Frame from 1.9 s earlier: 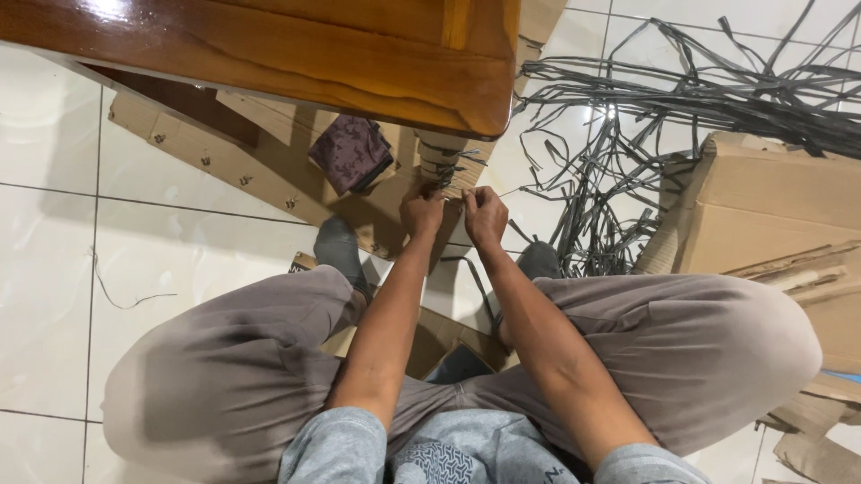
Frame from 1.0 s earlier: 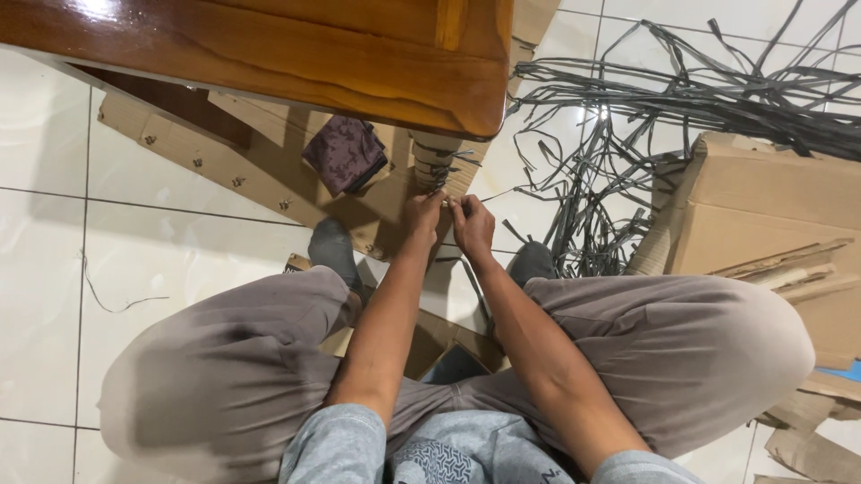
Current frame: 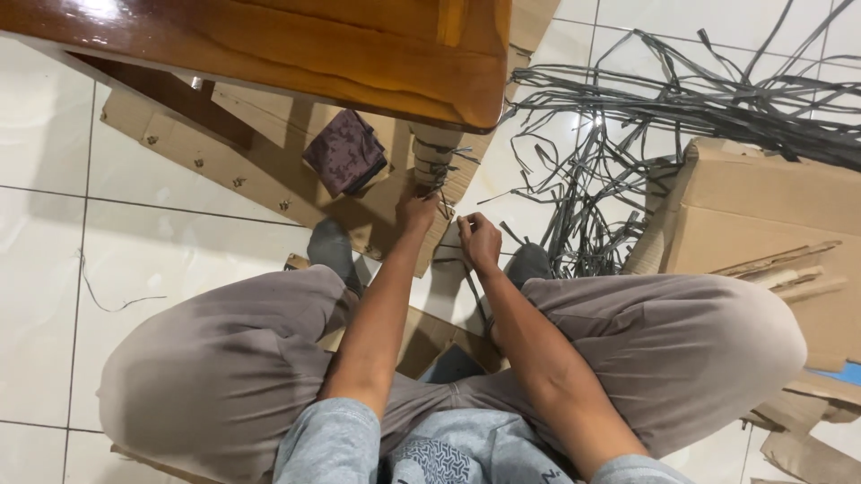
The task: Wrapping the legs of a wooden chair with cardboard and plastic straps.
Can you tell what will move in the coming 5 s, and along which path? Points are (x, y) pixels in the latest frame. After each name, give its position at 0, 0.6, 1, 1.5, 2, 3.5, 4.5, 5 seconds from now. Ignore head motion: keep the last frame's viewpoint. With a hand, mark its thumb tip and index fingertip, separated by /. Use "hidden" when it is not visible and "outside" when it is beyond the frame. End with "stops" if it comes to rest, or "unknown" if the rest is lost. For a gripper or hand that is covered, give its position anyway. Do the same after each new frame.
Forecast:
varnished wooden chair: (309, 56) (309, 56) (309, 56) (309, 56) (281, 55) outside (300, 21) (285, 36)
thin black plastic strap: (447, 210) (443, 207) (440, 211) (391, 252) (391, 252) (391, 252) hidden hidden
left hand: (438, 189)/(427, 188) (410, 202)/(403, 200) (398, 186)/(398, 191) (330, 139)/(341, 140) (200, 72)/(178, 49) outside (65, 170)/(90, 149) (50, 218)/(84, 179)
right hand: (461, 219)/(464, 222) (460, 225)/(465, 228) (455, 218)/(458, 222) (462, 163)/(467, 135) (427, 123)/(461, 64) (556, 2)/outside (505, 41)/outside (372, 152)/(408, 67)

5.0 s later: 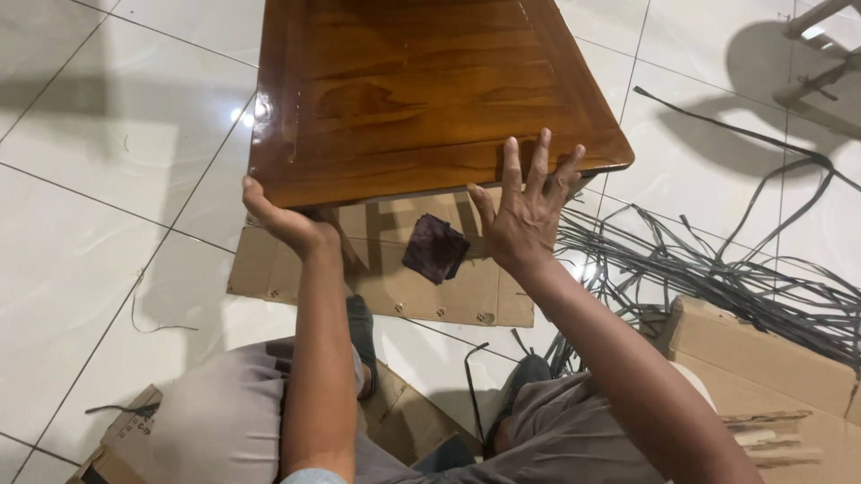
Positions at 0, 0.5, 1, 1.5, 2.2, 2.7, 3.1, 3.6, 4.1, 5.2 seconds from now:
varnished wooden chair: (424, 108) (408, 79) (433, 80) (451, 97) (436, 113) (435, 115) (421, 125) stops
folded cardboard sleeve: (767, 433) (767, 433) (767, 433) (767, 433) (767, 433) (767, 433) (767, 433) (767, 433) (730, 428) (738, 431)
folded cardboard sleeve: hidden hidden hidden hidden hidden hidden hidden hidden (834, 402) outside
left hand: (242, 175)/(256, 162) (218, 124)/(246, 105) (285, 122)/(290, 103) (351, 184)/(380, 163) (427, 211)/(436, 205) (441, 235)/(436, 207) (458, 284)/(459, 290) (511, 339)/(514, 341) (540, 370)/(541, 375) (543, 375)/(545, 379)
right hand: (468, 189)/(509, 139) (439, 133)/(479, 93) (491, 94)/(519, 55) (557, 68)/(565, 45) (594, 58)/(584, 27) (589, 70)/(603, 36) (593, 254)/(601, 244) (647, 323)/(653, 321) (668, 409)/(679, 413) (684, 437)/(699, 459)

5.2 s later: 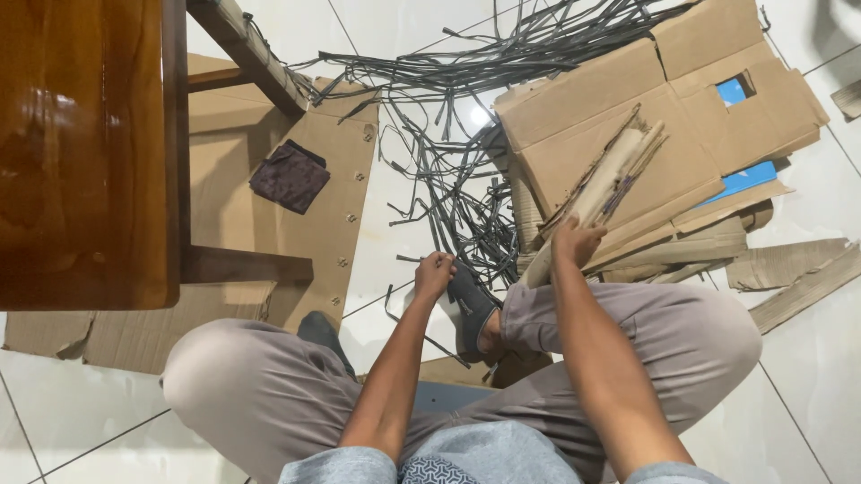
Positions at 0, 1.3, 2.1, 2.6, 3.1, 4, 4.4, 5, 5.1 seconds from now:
folded cardboard sleeve: (603, 188) (619, 189) (617, 195) (625, 192) (547, 127) (293, 228) (212, 272) stops
folded cardboard sleeve: (545, 262) (514, 253) (518, 272) stops
short black plastic strap: (418, 259) (418, 256) (420, 257) (418, 255) (398, 250) hidden hidden hidden hidden
left hand: (448, 260)/(453, 260) (446, 258)/(450, 258) (450, 259)/(452, 260) (446, 258)/(450, 259) (419, 247)/(421, 248) (317, 252)/(282, 228) (265, 250)/(226, 251) (270, 250)/(212, 236) (267, 249)/(207, 240)
right hand: (575, 218)/(595, 224) (547, 212)/(602, 202) (573, 213)/(608, 238) (588, 196)/(598, 215) (518, 180)/(519, 166) (351, 233)/(329, 210) (277, 236)/(268, 207) (251, 255)/(240, 205) (252, 258)/(244, 206)

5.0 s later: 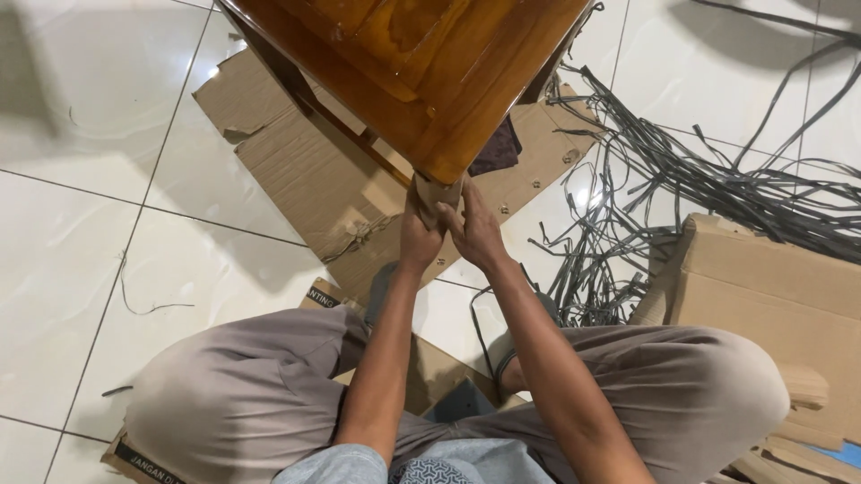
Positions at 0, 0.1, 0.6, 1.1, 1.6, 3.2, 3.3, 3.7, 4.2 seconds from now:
left hand: (451, 213)/(423, 173) (451, 211)/(419, 173) (414, 193)/(420, 172) (424, 193)/(416, 162) (445, 197)/(428, 166) (430, 174)/(442, 164) (463, 189)/(441, 167) (479, 194)/(436, 160) (475, 191)/(434, 166)
right hand: (442, 206)/(463, 167) (438, 209)/(462, 170) (420, 208)/(458, 160) (434, 206)/(460, 160) (429, 202)/(448, 161) (462, 209)/(470, 176) (441, 222)/(460, 186) (439, 221)/(453, 196) (441, 223)/(438, 203)

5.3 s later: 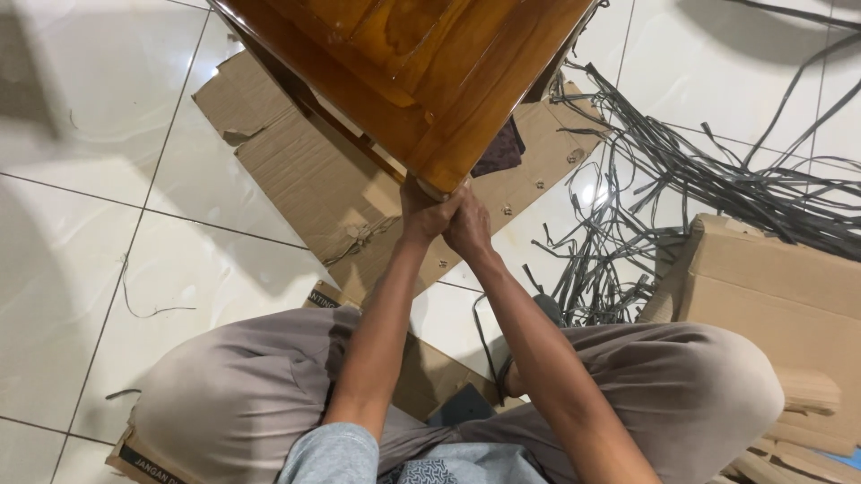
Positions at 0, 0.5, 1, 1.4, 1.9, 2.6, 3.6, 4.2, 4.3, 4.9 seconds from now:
thin black plastic strap: hidden (543, 241) (543, 241) (543, 236) (494, 210) (462, 190) (417, 188) (431, 194) (434, 197) (442, 201)
left hand: (473, 187)/(446, 159) (473, 183)/(443, 162) (475, 175)/(439, 159) (462, 170)/(454, 173) (484, 188)/(450, 159) (408, 170)/(439, 158) (387, 154)/(397, 167) (428, 198)/(429, 204) (435, 199)/(434, 198) (446, 204)/(446, 206)
right hand: (440, 211)/(450, 190) (461, 230)/(481, 208) (539, 262)/(546, 248) (539, 252)/(537, 232) (495, 179)/(497, 166) (465, 190)/(453, 163) (444, 195)/(451, 152) (441, 199)/(455, 150) (448, 203)/(457, 165) (450, 199)/(454, 197)

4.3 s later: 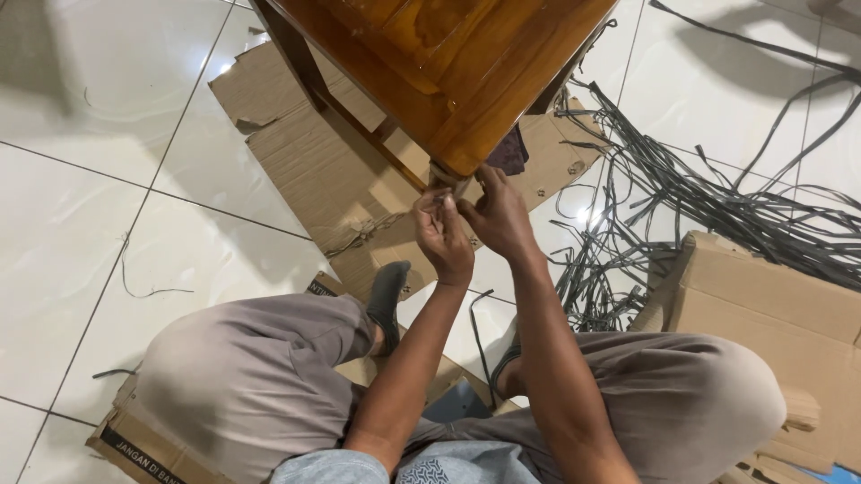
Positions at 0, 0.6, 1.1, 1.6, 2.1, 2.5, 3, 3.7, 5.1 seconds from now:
left hand: (450, 196)/(448, 195) (460, 202)/(459, 204) (467, 209)/(468, 210) (470, 214)/(473, 214) (461, 214)/(444, 207) (456, 209)/(456, 210) (452, 209)/(455, 215) (447, 198)/(453, 204) (450, 203)/(448, 204)
right hand: (460, 202)/(470, 166) (462, 198)/(465, 197) (457, 198)/(456, 199) (461, 194)/(461, 204) (459, 205)/(461, 206) (459, 206)/(462, 207) (466, 214)/(465, 208) (466, 208)/(464, 205) (470, 215)/(472, 205)

